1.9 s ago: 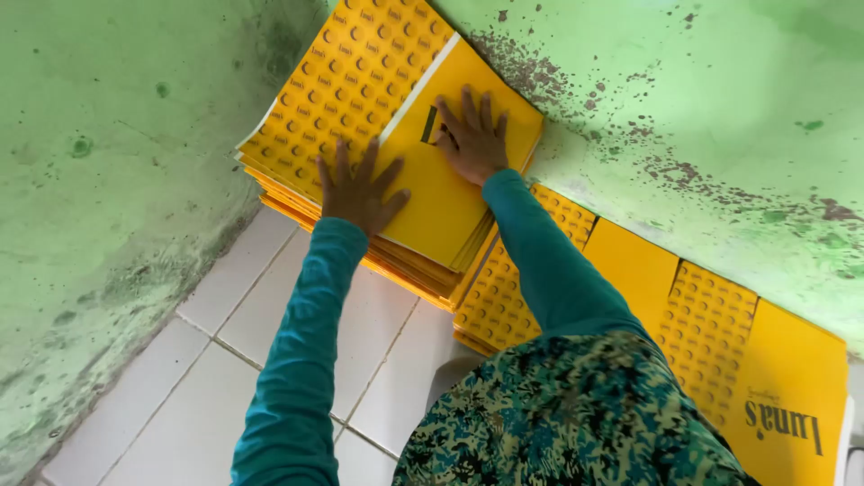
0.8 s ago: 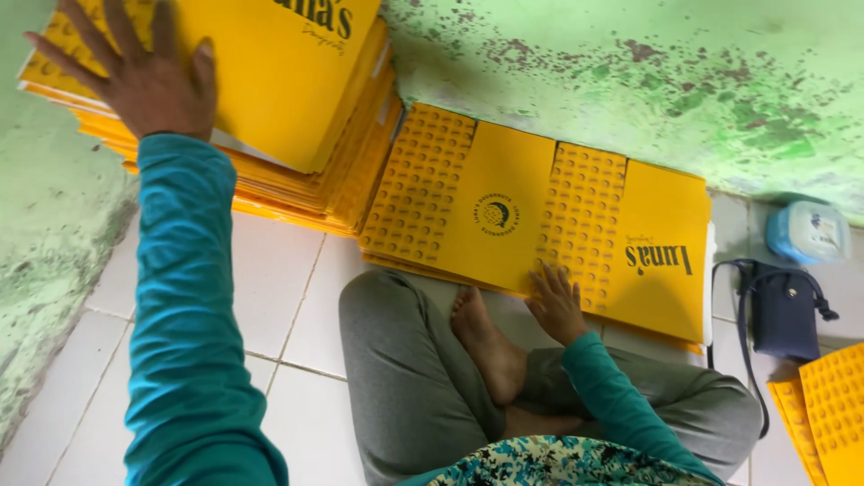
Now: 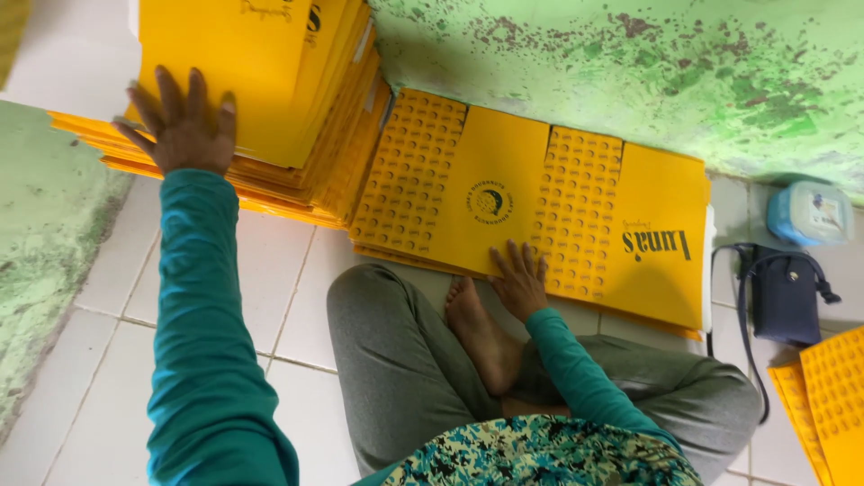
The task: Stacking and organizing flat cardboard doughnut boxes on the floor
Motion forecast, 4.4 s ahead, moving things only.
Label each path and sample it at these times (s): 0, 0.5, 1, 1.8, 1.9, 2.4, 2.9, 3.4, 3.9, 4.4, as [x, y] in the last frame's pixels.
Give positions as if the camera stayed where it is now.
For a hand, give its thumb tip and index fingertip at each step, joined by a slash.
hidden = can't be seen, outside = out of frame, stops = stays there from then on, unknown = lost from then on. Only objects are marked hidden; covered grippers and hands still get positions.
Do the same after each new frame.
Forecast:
yellow Luna's cardboard doughnut box sheet: [536, 212] [536, 212] [536, 212] [546, 200] [541, 204] [694, 163] [555, 206] [554, 202] stops
left hand: [228, 102]/[194, 71] [236, 117]/[208, 72] [435, 282]/[444, 247] [506, 282]/[453, 233] [523, 311]/[495, 260] [501, 270]/[527, 243] [458, 262]/[469, 252] [459, 262]/[458, 252] [459, 259]/[456, 255] [469, 235]/[459, 215]
right hand: [489, 280]/[492, 249] [466, 274]/[470, 241] [466, 275]/[463, 244] [522, 232]/[521, 241] [528, 232]/[528, 244] [715, 281]/[712, 303] [617, 297]/[632, 299] [633, 294]/[660, 287] [519, 270]/[523, 265] [521, 252]/[530, 257]

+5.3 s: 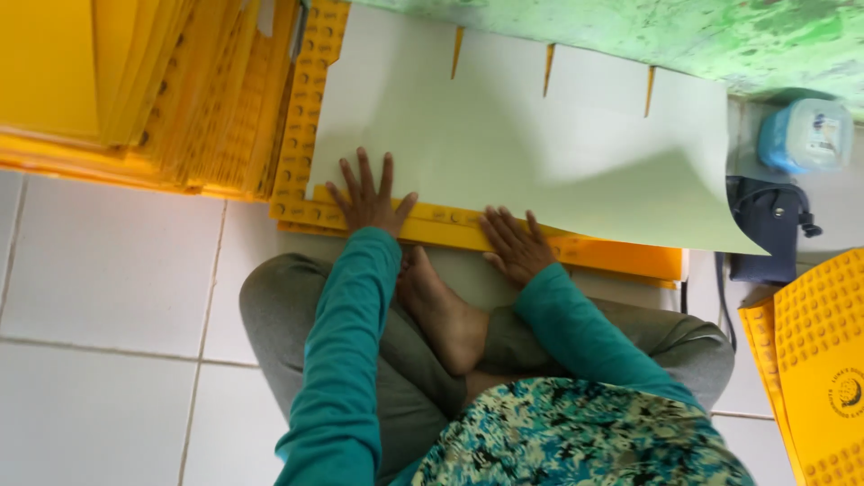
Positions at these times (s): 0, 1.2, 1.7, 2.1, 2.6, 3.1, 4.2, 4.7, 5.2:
yellow Luna's cardboard doughnut box sheet: [527, 138] [512, 143] [505, 141] [516, 145] [482, 137] [470, 135] [458, 139] stops
left hand: [416, 196]/[390, 155] [623, 241]/[618, 200] [613, 243]/[611, 202] [594, 229]/[596, 202] [548, 230]/[553, 203] [538, 239]/[542, 206] [536, 240]/[540, 206] [508, 242]/[522, 206] [361, 195]/[290, 166]
right hand: [483, 258]/[479, 221] [650, 246]/[671, 215] [678, 246]/[708, 236] [620, 243]/[646, 210] [554, 250]/[542, 227] [543, 240]/[547, 206] [575, 147]/[615, 122] [515, 258]/[526, 228] [442, 256]/[436, 223]

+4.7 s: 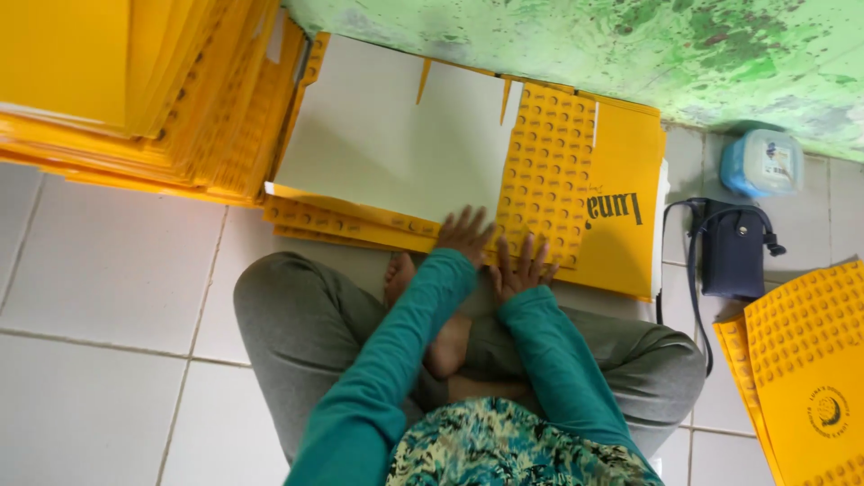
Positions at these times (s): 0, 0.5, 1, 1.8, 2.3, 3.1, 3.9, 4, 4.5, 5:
yellow Luna's cardboard doughnut box sheet: [443, 155] [436, 156] [435, 163] [484, 155] [495, 156] [499, 166] [493, 168] [494, 167] [495, 176] [493, 195]
left hand: [485, 255]/[497, 221] [346, 207]/[281, 176] [331, 194]/[253, 178] [454, 236]/[440, 184] [448, 237]/[454, 205] [451, 242]/[454, 211] [451, 147]/[432, 118] [452, 169]/[433, 138] [442, 231]/[411, 198] [424, 225]/[395, 206]
right hand: [490, 269]/[500, 240] [420, 264]/[415, 233] [406, 256]/[393, 224] [415, 259]/[407, 228] [432, 281]/[423, 251] [478, 251]/[471, 224] [477, 255]/[472, 225] [477, 256]/[472, 227] [526, 258]/[531, 231] [536, 259]/[574, 232]

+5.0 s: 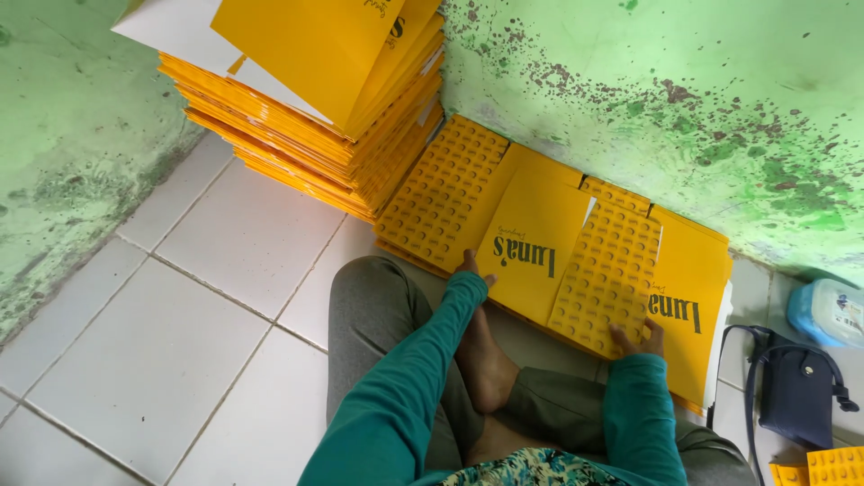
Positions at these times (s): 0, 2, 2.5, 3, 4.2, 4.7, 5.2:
yellow Luna's cardboard doughnut box sheet: [567, 263] hidden hidden outside outside outside outside
left hand: [498, 273]/[475, 252] [302, 62]/[280, 15] [268, 37]/[261, 21] [206, 23]/[176, 21] [258, 67]/[198, 26] [252, 23]/[218, 0] outside

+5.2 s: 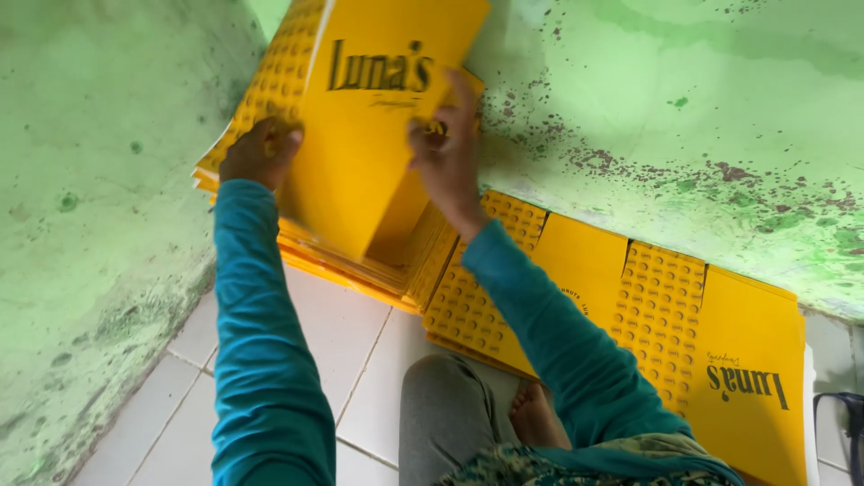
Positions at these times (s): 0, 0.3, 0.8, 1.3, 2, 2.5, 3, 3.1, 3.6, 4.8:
yellow Luna's cardboard doughnut box sheet: [344, 108] [313, 95] [355, 113] [366, 126] [354, 143] [350, 145] [351, 144] [353, 146] [349, 148] [338, 149]
left hand: [296, 127]/[274, 120] [280, 134]/[262, 112] [339, 172]/[306, 146] [348, 176]/[319, 145] [362, 191]/[334, 160] [362, 191]/[334, 162] [363, 191]/[335, 162] [362, 191]/[336, 163] [342, 192]/[337, 185] [320, 202]/[321, 185]
right hand: [414, 121]/[440, 82] [363, 123]/[375, 73] [411, 131]/[451, 94] [433, 141]/[474, 115] [381, 112]/[387, 73] [394, 70]/[398, 66] [408, 47]/[405, 55] [411, 66]/[392, 55] [386, 112]/[375, 77] [446, 210]/[440, 172]

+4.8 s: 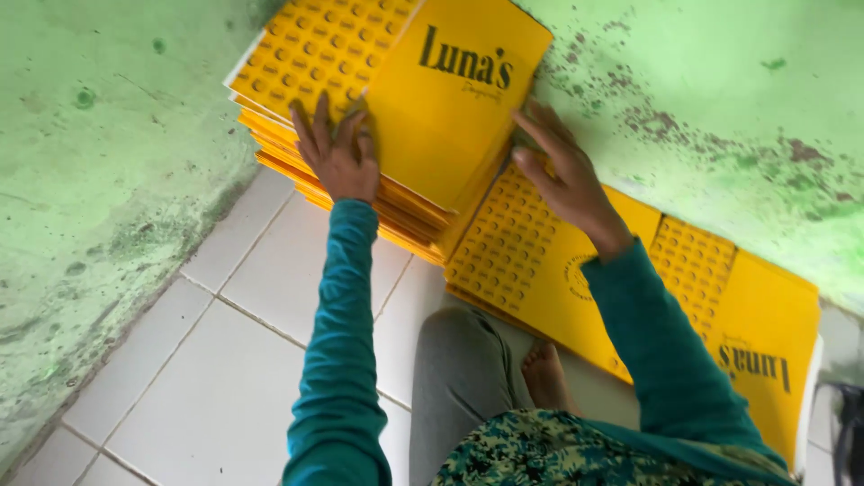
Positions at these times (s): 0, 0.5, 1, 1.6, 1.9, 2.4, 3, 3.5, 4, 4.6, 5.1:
yellow Luna's cardboard doughnut box sheet: [391, 74] [455, 153] stops
yellow Luna's cardboard doughnut box sheet: [655, 277] [655, 277] [655, 277] [655, 277] [655, 277] [650, 286] outside [827, 279] [678, 303] [676, 293] [678, 296]
left hand: [362, 134]/[365, 114] [491, 216]/[474, 178] [566, 340]/[568, 306] [564, 335]/[567, 314] [568, 331]/[566, 319] [596, 324]/[584, 320] [644, 370]/[661, 347] [640, 379]/[673, 362] [554, 333]/[559, 327] [551, 318]/[548, 311] [556, 312]/[549, 308]
right hand: [519, 156]/[514, 113] [638, 377]/[650, 350] [645, 387]/[654, 358] [646, 384]/[652, 363] [649, 383]/[654, 363] [620, 353]/[622, 345] outside [854, 459]/[852, 448] [694, 394]/[700, 403] [705, 394]/[728, 398] [623, 350]/[626, 347]

